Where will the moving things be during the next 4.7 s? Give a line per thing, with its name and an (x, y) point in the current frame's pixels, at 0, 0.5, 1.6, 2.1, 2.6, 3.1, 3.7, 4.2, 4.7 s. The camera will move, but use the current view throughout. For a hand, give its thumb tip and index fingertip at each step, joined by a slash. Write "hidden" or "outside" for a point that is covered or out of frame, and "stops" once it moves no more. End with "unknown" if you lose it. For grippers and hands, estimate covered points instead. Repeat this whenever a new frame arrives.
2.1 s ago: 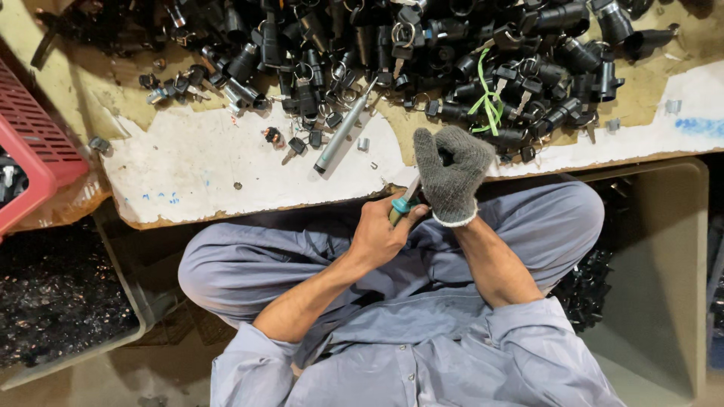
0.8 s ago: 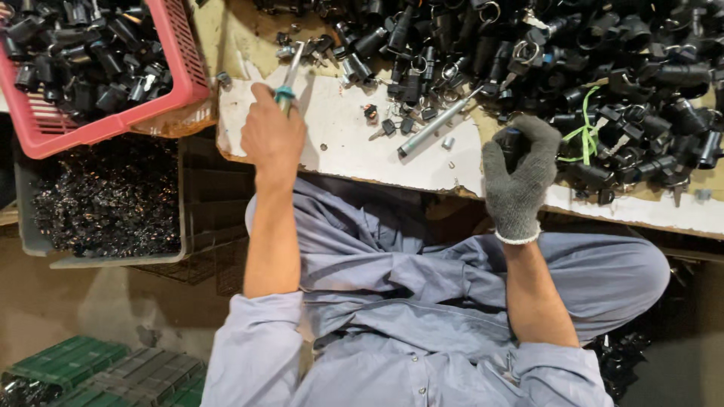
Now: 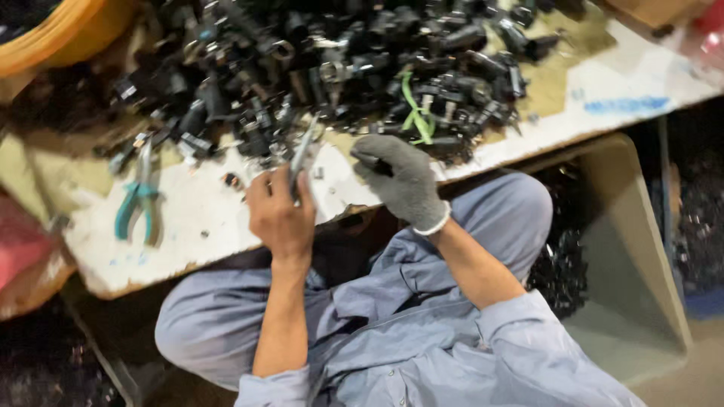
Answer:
silver screwdriver: (301, 156) (307, 196) (345, 193) (358, 175) (349, 158) (355, 176) (263, 135) stops
black ignition lock barrel: (374, 164) (391, 157) (378, 160) (381, 155) (379, 159) (380, 162) (443, 155) hidden hidden
left hand: (301, 173)/(287, 162) (315, 203)/(303, 188) (350, 226)/(353, 191) (370, 206)/(368, 168) (359, 161)/(359, 155) (363, 205)/(366, 169) (286, 172)/(270, 144) (282, 171)/(272, 146) (277, 168)/(269, 144)
right hand: (357, 167)/(362, 145) (367, 152)/(372, 133) (368, 156)/(365, 137) (370, 166)/(370, 142) (370, 150)/(371, 135) (366, 155)/(369, 139) (416, 138)/(416, 126) (392, 171)/(377, 150) unknown

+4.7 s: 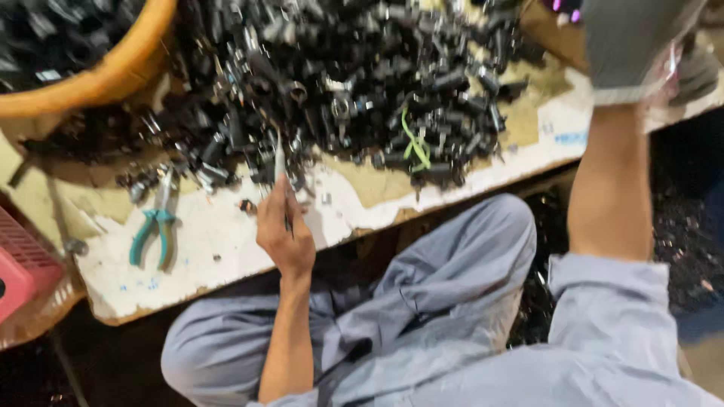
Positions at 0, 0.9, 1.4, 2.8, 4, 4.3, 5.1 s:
silver screwdriver: (279, 165) (284, 161) (286, 160) (244, 180) (310, 169) (315, 182) (315, 182)
black ignition lock barrel with metal face: hidden hidden hidden (410, 145) (377, 190) (370, 186) (356, 223)
small black and copper switch contact: (248, 207) (248, 207) (248, 207) (248, 207) (248, 207) (272, 213) (341, 229)
left hand: (289, 197)/(283, 175) (298, 189)/(286, 168) (300, 192)/(288, 171) (290, 197)/(255, 176) (325, 201)/(318, 177) (282, 205)/(277, 181) (355, 235)/(343, 226)

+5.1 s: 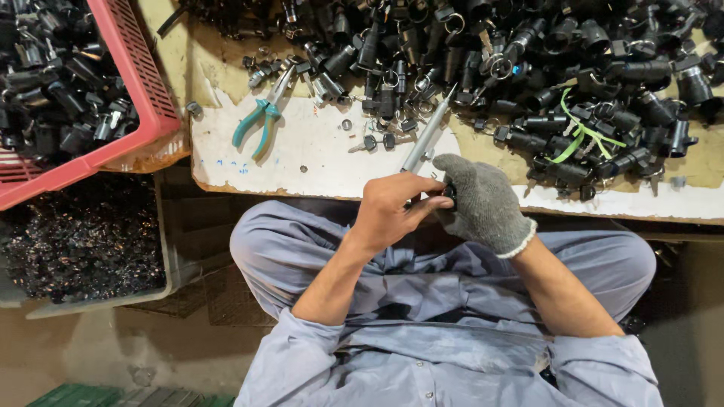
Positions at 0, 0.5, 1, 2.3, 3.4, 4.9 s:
black ignition lock barrel with metal face: (450, 192) (436, 201) (468, 209) (430, 213) (428, 215) hidden
small black and copper switch contact: (436, 192) (433, 187) (431, 181) (404, 200) (404, 204) hidden
left hand: (448, 204)/(440, 190) (433, 195)/(433, 186) (418, 181)/(420, 175) (426, 200)/(420, 191) (417, 209)/(417, 199) (400, 150)/(402, 141)
right hand: (438, 205)/(440, 159) (429, 208)/(430, 165) (437, 206)/(446, 188) (423, 208)/(426, 163) (420, 215)/(416, 167) (544, 256)/(535, 259)

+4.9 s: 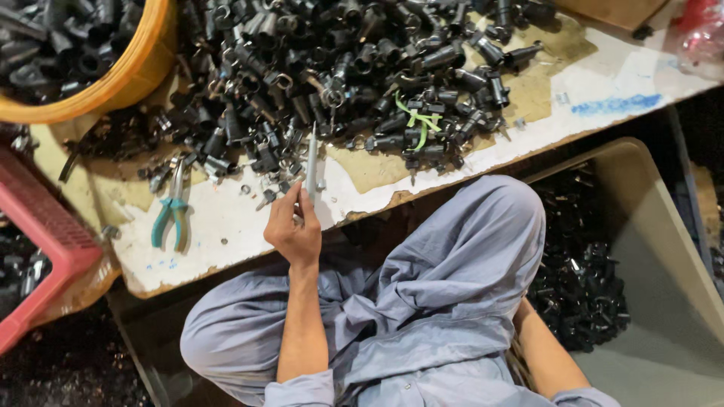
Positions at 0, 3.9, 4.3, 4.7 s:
handful of black and copper switch contacts: hidden hidden (72, 398) (228, 209)
left hand: (301, 190)/(298, 182) (100, 366)/(101, 365) outside/(25, 385) (243, 198)/(232, 193)
right hand: (472, 225)/(468, 230) (566, 137)/(574, 131) (563, 135)/(562, 127) (566, 141)/(567, 130)

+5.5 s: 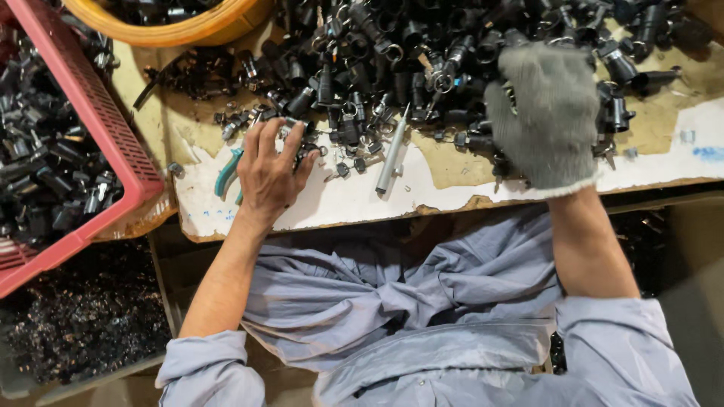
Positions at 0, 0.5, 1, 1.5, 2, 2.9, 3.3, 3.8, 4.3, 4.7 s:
black ignition lock barrel with metal face: hidden hidden (466, 184) (482, 164) (450, 179) (439, 187) (438, 197) (440, 206) (444, 213) (433, 214)
handful of black and copper switch contacts: (303, 153) (298, 159) (288, 166) stops
black-headed keys on a ring: hidden hidden hidden hidden (427, 203) (419, 207) (421, 217) (417, 219) (412, 222) (410, 219)
left hand: (314, 152)/(299, 125) (313, 153)/(297, 134) (327, 169)/(320, 153) (365, 189)/(362, 176) (435, 218)/(423, 200) (397, 200)/(421, 218) (422, 218)/(431, 234) (423, 220)/(429, 234) (415, 235)/(399, 239) (413, 224)/(402, 231)
right hand: (501, 84)/(504, 65) (504, 56)/(507, 34) (442, 170)/(454, 174) (480, 135)/(474, 152) (473, 143)/(445, 160) (466, 158)/(433, 171) (458, 171)/(434, 184) (455, 187)/(435, 198) (435, 215)/(438, 206) (431, 202)/(431, 200)

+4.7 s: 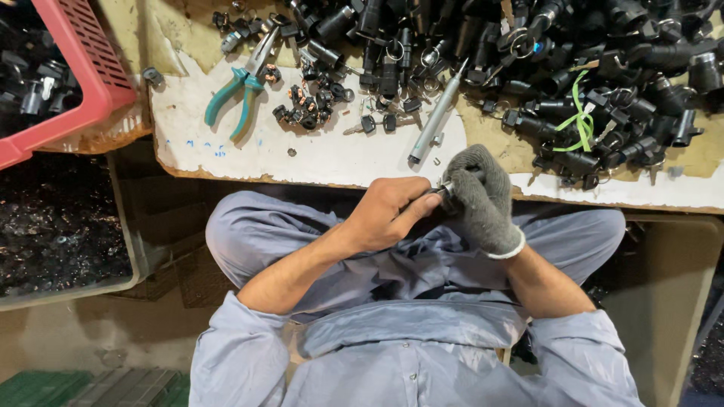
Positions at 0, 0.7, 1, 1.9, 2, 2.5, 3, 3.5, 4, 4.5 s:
silver screwdriver: (437, 113) (437, 113) (437, 113) (437, 113) (437, 113) (437, 113) (437, 113) (437, 113) (437, 101) (449, 176)
black ignition lock barrel with metal face: (455, 190) (456, 190) (455, 195) (541, 201) (528, 184) (506, 159) (514, 154) (498, 153) (503, 154) (507, 162)
black-headed keys on a ring: (432, 193) (431, 195) (434, 197) (423, 195) (412, 195) (395, 179) (375, 171) (367, 152) (359, 132) (359, 132)
left hand: (436, 200)/(419, 204) (435, 202)/(416, 212) (440, 206)/(421, 211) (422, 207)/(411, 210) (416, 201)/(408, 205) (398, 190)/(400, 191) (386, 173)/(371, 175) (375, 148)/(362, 131) (423, 132)/(413, 112) (413, 195)/(425, 166)
right hand: (456, 178)/(455, 175) (455, 178)/(454, 177) (461, 176)/(457, 180) (584, 165)/(566, 167) (553, 167)/(539, 166) (507, 164)/(509, 148) (533, 151)/(515, 147) (491, 167)/(508, 142) (487, 163)/(508, 138) (511, 161)/(512, 147)

